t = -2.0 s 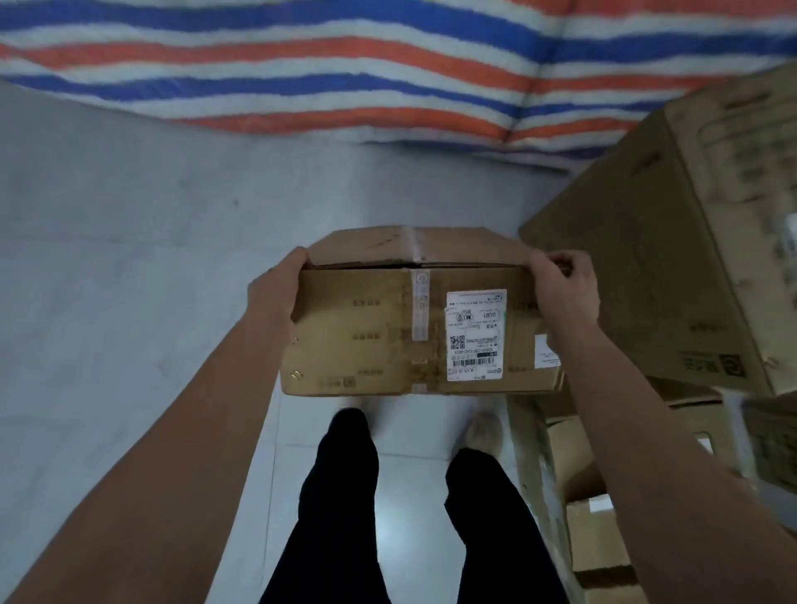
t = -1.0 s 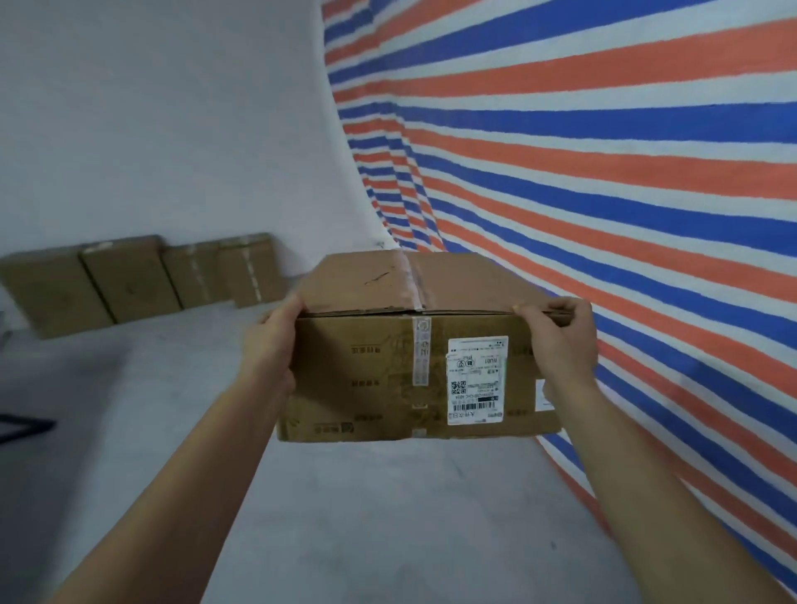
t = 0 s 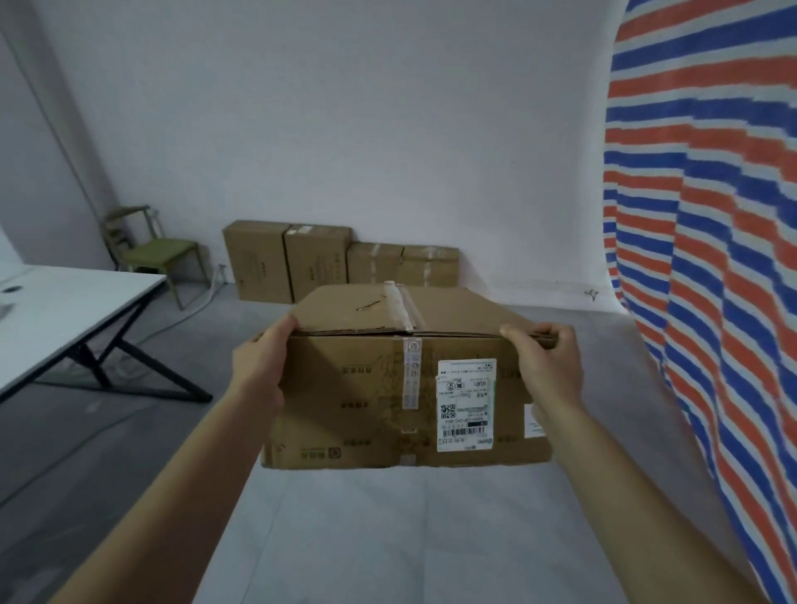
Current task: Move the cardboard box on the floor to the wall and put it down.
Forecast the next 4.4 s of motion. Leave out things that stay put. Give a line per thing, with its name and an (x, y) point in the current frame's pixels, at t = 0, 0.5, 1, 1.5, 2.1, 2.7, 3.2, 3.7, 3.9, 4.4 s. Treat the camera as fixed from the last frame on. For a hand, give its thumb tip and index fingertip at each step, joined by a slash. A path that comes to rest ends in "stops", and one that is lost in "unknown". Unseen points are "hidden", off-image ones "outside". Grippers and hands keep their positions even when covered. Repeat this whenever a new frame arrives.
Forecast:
taped cardboard box with shipping label: (408, 380) (399, 245) (361, 202) (345, 202) (359, 228) (362, 259) (370, 260) (369, 238) stops
left hand: (301, 312)/(296, 334) (349, 220)/(345, 231) (319, 186)/(316, 198) (320, 189)/(315, 196) (338, 217)/(337, 221) (345, 250)/(340, 259) (351, 257)/(348, 258) (371, 201)/(367, 203) (378, 152)/(373, 156) (401, 117)/(394, 126)
right hand: (505, 323)/(528, 328) (457, 232)/(472, 238) (397, 190)/(408, 194) (377, 197)/(386, 203) (384, 225)/(394, 233) (381, 253)/(395, 258) (381, 262)/(389, 259) (391, 206)/(391, 212) (401, 155)/(402, 165) (411, 125)/(412, 135)

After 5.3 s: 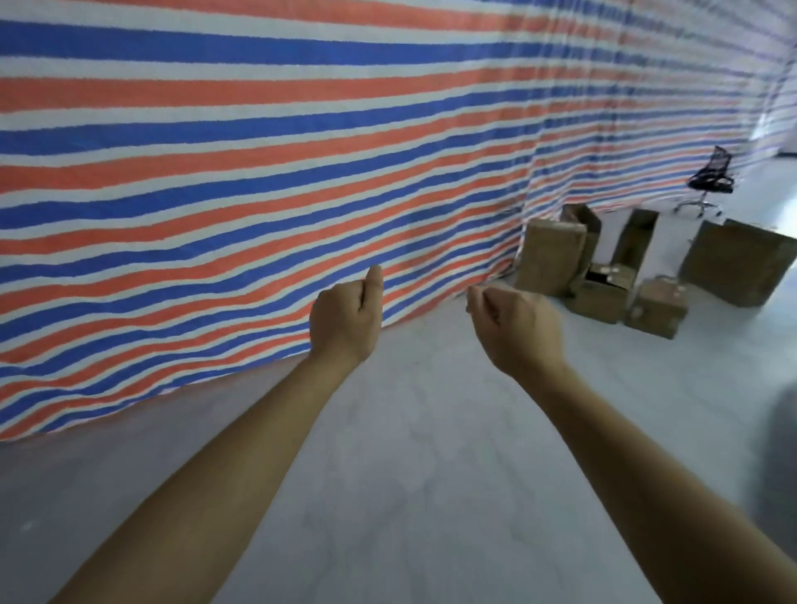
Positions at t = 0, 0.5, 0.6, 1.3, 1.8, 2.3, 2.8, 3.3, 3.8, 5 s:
tall sealed cardboard box with black Chinese print: (549, 258) (549, 258) (549, 258) (549, 258) (549, 258) (549, 258) (549, 258) (549, 258) (547, 256) (498, 197)
left hand: (384, 265)/(379, 279) (522, 198)/(516, 199) (544, 192)/(540, 200) (582, 175)/(577, 174) (572, 157)/(565, 157) (589, 154)/(583, 159) (566, 169)/(561, 177) (551, 204)/(539, 207) (542, 220)/(524, 223) (526, 163)/(517, 178)
right hand: (473, 288)/(487, 324) (581, 226)/(588, 251) (602, 215)/(611, 238) (622, 187)/(624, 201) (600, 167)/(601, 177) (607, 165)/(607, 173) (587, 174)/(587, 178) (575, 210)/(582, 212) (568, 224)/(585, 231) (537, 160)/(530, 167)

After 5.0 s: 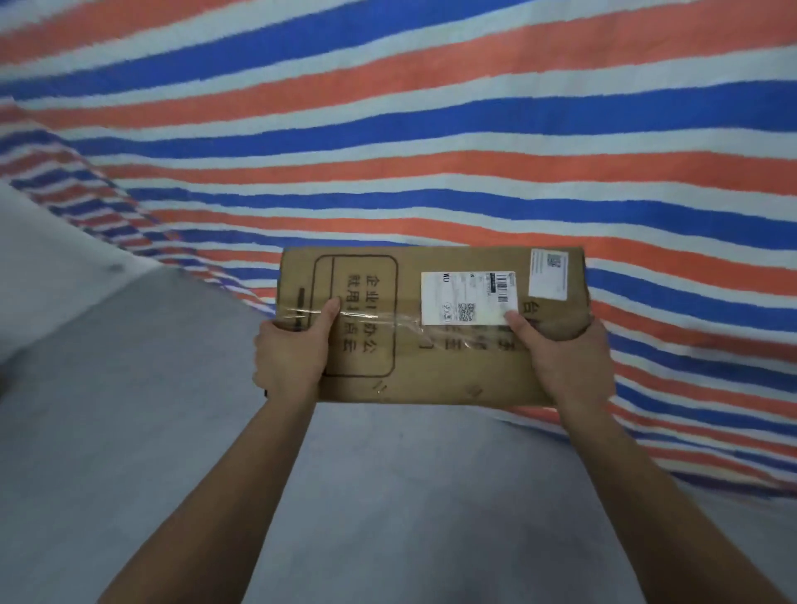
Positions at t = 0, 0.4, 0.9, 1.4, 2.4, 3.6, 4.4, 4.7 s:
tall sealed cardboard box with black Chinese print: (430, 326) (72, 345) outside outside outside outside outside outside
left hand: (333, 295)/(291, 320) outside outside outside outside outside outside outside
right hand: (509, 306)/(578, 309) (86, 317)/(191, 292) outside outside outside outside outside outside

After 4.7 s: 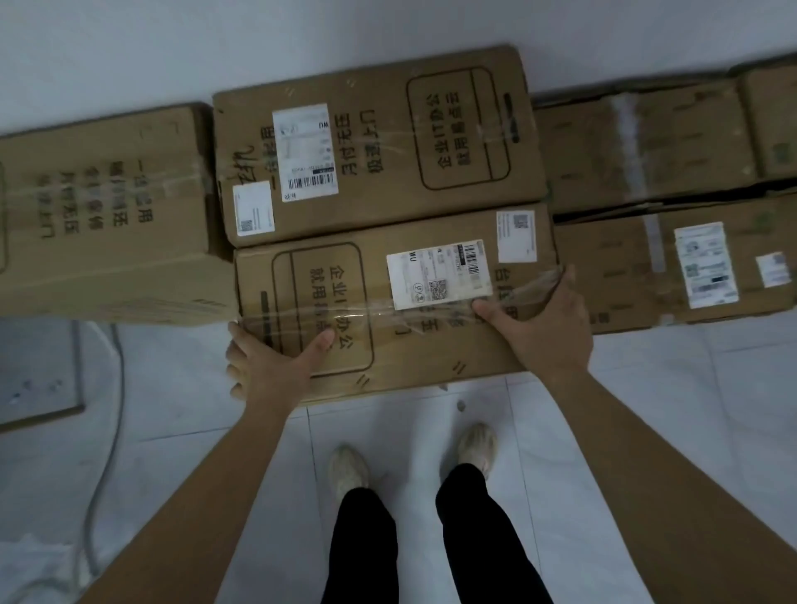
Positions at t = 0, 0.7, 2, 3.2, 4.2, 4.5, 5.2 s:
tall sealed cardboard box with black Chinese print: (398, 305) (379, 339) stops

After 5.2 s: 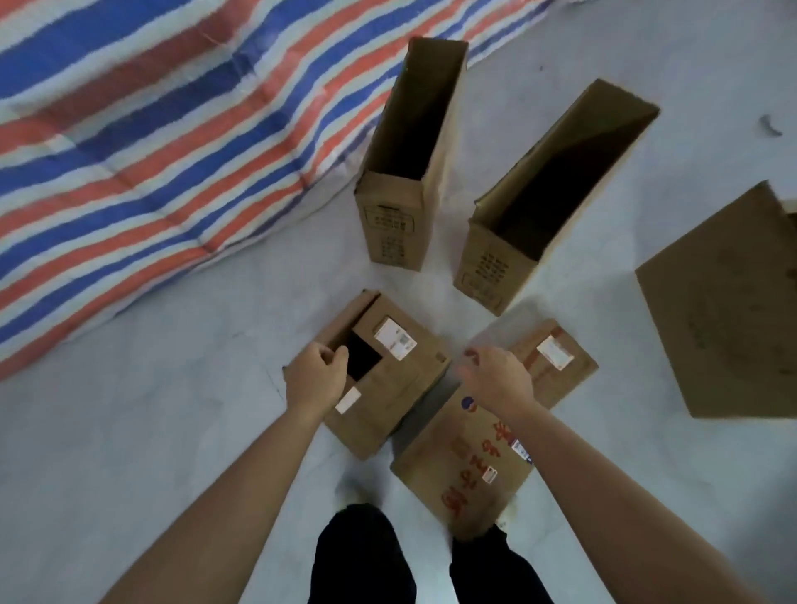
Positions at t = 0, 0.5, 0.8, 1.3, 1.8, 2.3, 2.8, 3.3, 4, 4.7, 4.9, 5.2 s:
open-flapped SF cardboard box: (370, 371) (370, 371) (371, 372) (332, 317) outside hidden hidden hidden hidden hidden hidden hidden
left hand: (342, 344)/(336, 362) (361, 390)/(320, 397) (355, 401)/(334, 407) (301, 372)/(276, 380) outside unknown
right hand: (463, 356)/(460, 358) (414, 360)/(451, 343) (411, 369)/(442, 347) (391, 322)/(431, 287) outside/(68, 373) unknown

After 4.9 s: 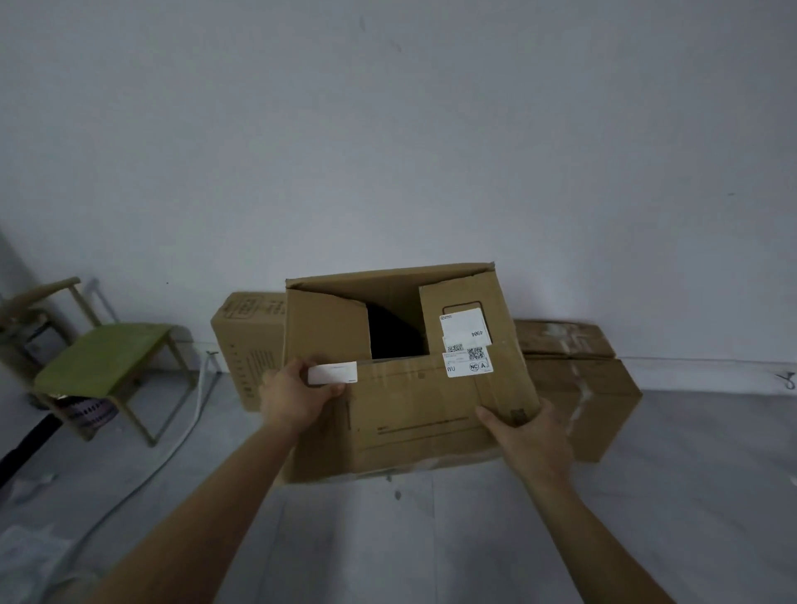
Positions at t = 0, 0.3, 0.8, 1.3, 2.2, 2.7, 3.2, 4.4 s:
open-flapped SF cardboard box: (405, 371) (402, 291) (373, 253) (366, 242) (361, 223) hidden hidden hidden
left hand: (343, 386)/(316, 374) (362, 300)/(338, 293) (341, 255)/(317, 249) (346, 256)/(331, 252) (438, 210)/(426, 223) (591, 292)/(548, 300) unknown
right hand: (475, 409)/(523, 404) (450, 308)/(485, 312) (411, 263)/(437, 269) (397, 268)/(429, 269) (480, 243)/(488, 253) (634, 395)/(654, 420) unknown

